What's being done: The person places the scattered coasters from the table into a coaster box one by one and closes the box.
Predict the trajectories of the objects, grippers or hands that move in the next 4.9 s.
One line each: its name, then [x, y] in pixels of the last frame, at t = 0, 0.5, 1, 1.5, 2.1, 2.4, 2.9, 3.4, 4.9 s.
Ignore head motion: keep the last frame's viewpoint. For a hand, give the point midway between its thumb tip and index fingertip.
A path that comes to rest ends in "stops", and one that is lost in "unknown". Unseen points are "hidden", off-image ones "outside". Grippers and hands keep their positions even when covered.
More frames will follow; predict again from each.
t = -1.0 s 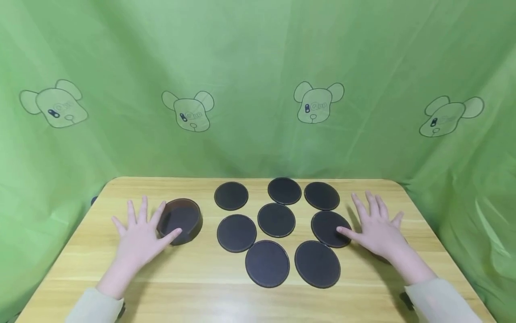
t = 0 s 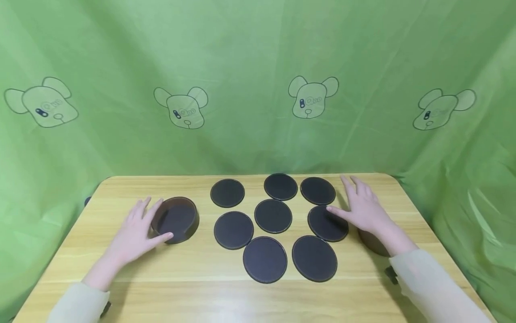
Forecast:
dark round coaster: [318, 191] [318, 191] [318, 191] [318, 191] [317, 190] [316, 190] [316, 189] [316, 187] [284, 182]
right hand: [346, 190] [339, 183] [335, 178] [329, 181] [324, 188] [325, 188] [325, 187] [324, 185] [293, 180]

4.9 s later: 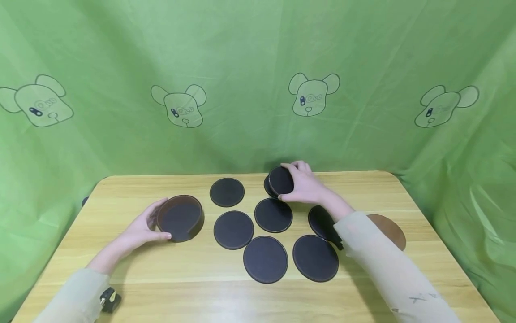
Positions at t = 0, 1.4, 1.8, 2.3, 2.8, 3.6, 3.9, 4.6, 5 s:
dark round coaster: [284, 181] [192, 205] [181, 212] [179, 217] stops
right hand: [293, 179] [205, 204] [195, 211] [190, 217] [189, 216] [199, 201] [210, 193] [226, 191] [230, 191]

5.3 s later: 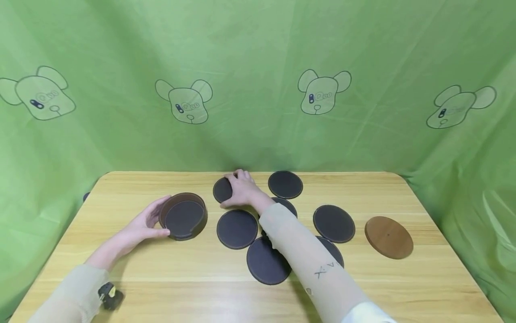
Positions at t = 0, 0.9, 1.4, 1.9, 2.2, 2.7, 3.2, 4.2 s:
dark round coaster: [230, 190] [230, 189] [220, 187] [202, 192] [190, 200] [179, 211] [178, 216] [181, 218]
right hand: [236, 189] [236, 188] [228, 186] [211, 192] [201, 198] [191, 210] [189, 215] [188, 216]

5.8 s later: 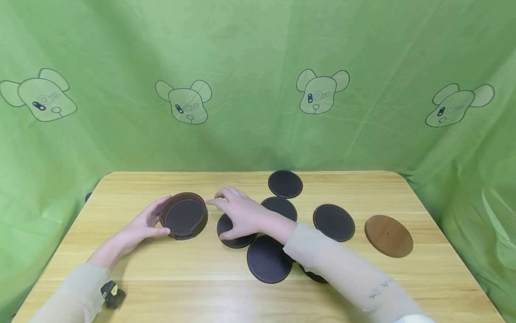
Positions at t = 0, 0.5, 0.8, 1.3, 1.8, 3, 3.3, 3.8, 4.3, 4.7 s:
dark round coaster: [237, 229] [237, 229] [237, 229] [238, 229] [237, 227] [207, 204] [197, 205] [183, 209] [180, 214] [180, 216]
right hand: [226, 217] [239, 225] [242, 228] [242, 228] [242, 225] [216, 203] [206, 204] [194, 208] [191, 213] [190, 216]

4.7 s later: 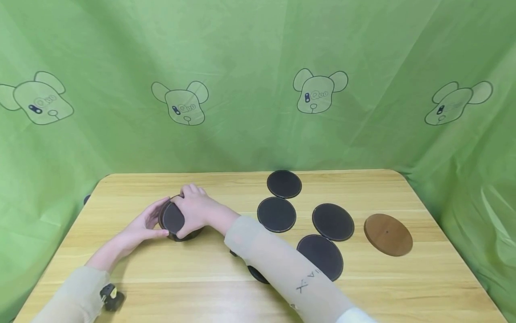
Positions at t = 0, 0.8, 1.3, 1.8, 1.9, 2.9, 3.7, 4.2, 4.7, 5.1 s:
right hand: [189, 217] [189, 217] [191, 214] [197, 204] [201, 199] [249, 180] [281, 177] [288, 179] stops

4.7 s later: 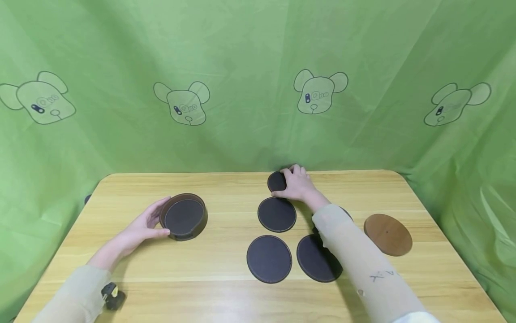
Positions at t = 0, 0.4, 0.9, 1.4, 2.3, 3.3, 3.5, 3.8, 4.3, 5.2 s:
dark round coaster: [284, 183] [284, 183] [281, 182] [279, 181] [241, 183] [197, 202] [192, 206] [184, 210] [180, 215] [180, 215]

